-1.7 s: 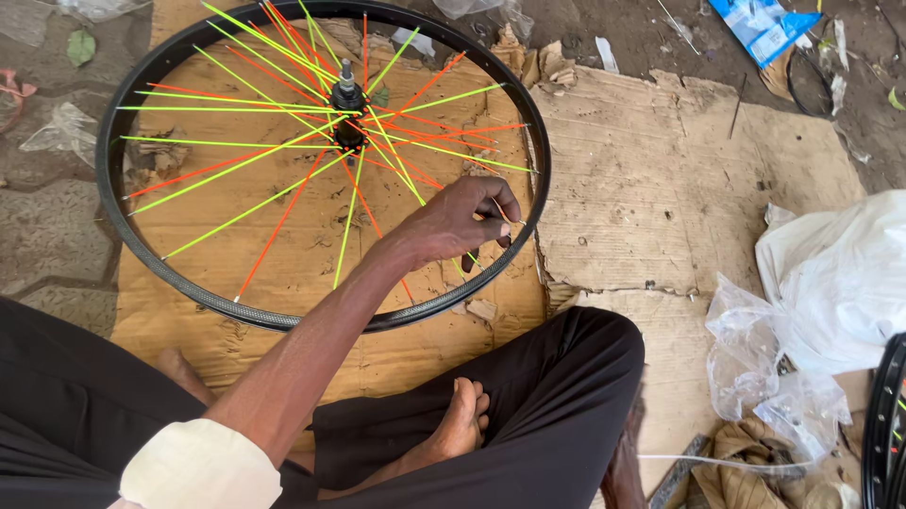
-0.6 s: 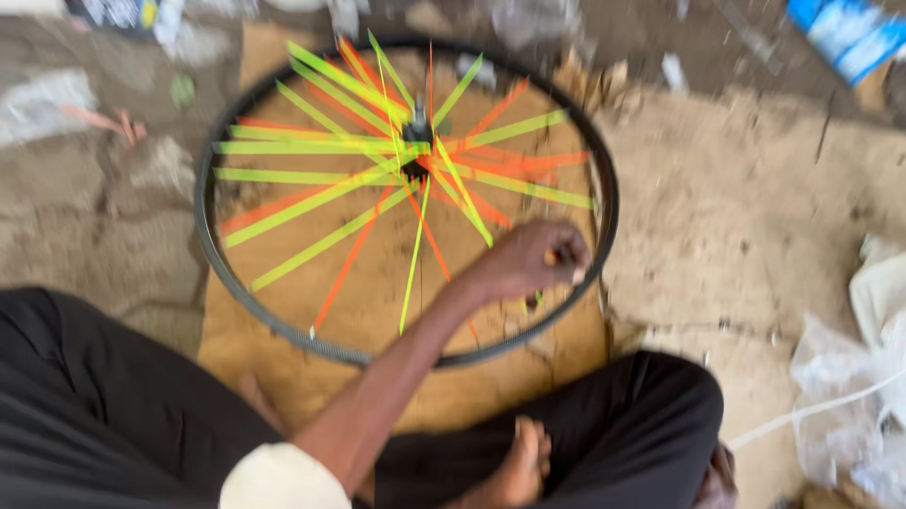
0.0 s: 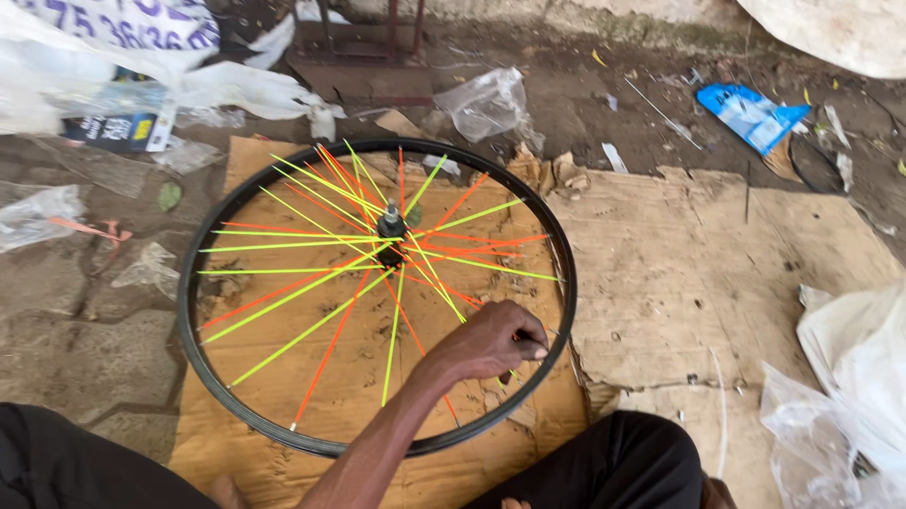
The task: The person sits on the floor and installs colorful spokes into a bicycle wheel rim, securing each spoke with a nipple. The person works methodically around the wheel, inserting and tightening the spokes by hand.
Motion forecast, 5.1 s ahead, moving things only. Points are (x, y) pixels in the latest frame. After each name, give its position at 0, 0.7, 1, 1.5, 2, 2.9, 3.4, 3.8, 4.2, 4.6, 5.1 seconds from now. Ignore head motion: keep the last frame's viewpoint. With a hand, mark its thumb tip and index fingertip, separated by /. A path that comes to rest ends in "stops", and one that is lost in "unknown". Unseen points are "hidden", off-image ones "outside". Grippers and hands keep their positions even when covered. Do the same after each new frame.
black bicycle wheel with neon spokes: (379, 283) (383, 286) (374, 282) (376, 284) (373, 284) (366, 292) stops
handful of metal spoke nipples: hidden (623, 395) (595, 381) (586, 377) (587, 374) (585, 383) (584, 388) (583, 391) (584, 386) (570, 376) (571, 381)
left hand: (542, 354)/(542, 351) (546, 361)/(545, 361) (537, 351)/(532, 335) (536, 347)/(526, 332) (533, 349)/(523, 332) (532, 353)/(520, 335) (531, 354)/(518, 335) (530, 355)/(518, 336) (529, 355)/(517, 337) (525, 356)/(514, 338) (535, 354)/(531, 333)
right hand: (693, 447)/(693, 444) (626, 370)/(623, 356) (574, 369)/(575, 356) (554, 365)/(566, 356) (557, 355)/(560, 349) (567, 369)/(564, 365) (546, 377)/(555, 368) (546, 374)/(551, 368) (546, 373)/(554, 368) (541, 373)/(550, 366) (540, 370)/(546, 360)

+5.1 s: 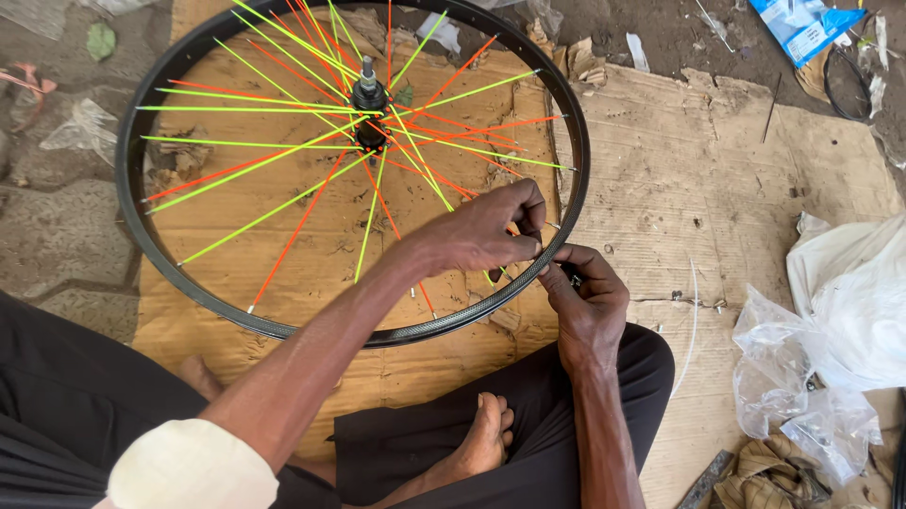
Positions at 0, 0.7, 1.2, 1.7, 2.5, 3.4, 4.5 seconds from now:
black bicycle wheel with neon spokes: (354, 158) (359, 150) (358, 148) (360, 153) (360, 138) (353, 142) (348, 140)
handful of metal spoke nipples: (573, 279) (577, 279) (572, 275) (571, 271) (557, 298) (546, 291) (542, 284)
left hand: (539, 247)/(537, 225) (535, 237)/(538, 213) (539, 244)/(551, 206) (500, 327)/(466, 273) (505, 271)/(500, 261) (508, 262)/(498, 260) (511, 261)/(517, 238)
right hand: (541, 265)/(548, 256) (542, 265)/(549, 256) (539, 264)/(548, 256) (541, 267)/(546, 259) (560, 266)/(556, 265) (515, 282)/(525, 275) (516, 275)/(522, 269)

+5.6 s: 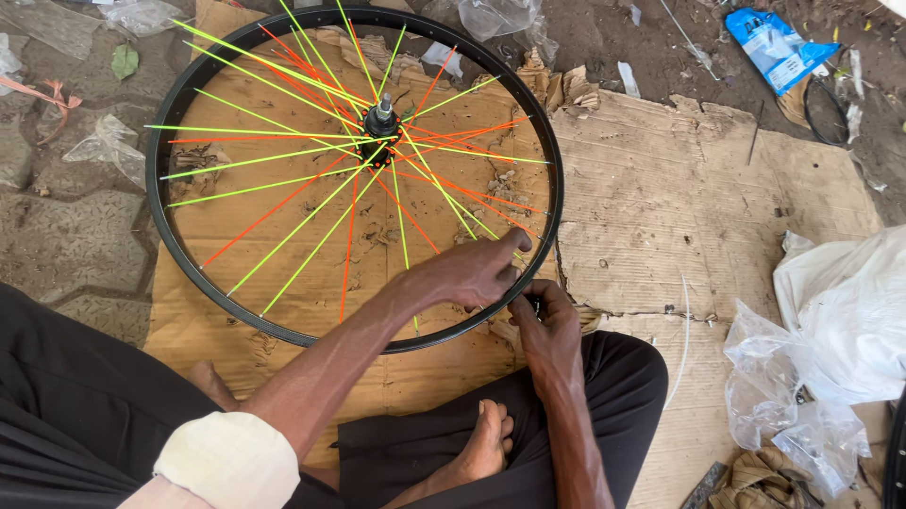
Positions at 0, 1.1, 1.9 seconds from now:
black bicycle wheel with neon spokes: (358, 170) (363, 176) (367, 186)
left hand: (513, 276)/(518, 247) (504, 392)/(508, 383) (497, 395)/(508, 409)
right hand: (511, 296)/(511, 293) (498, 311)/(503, 305) (517, 299)/(521, 293)

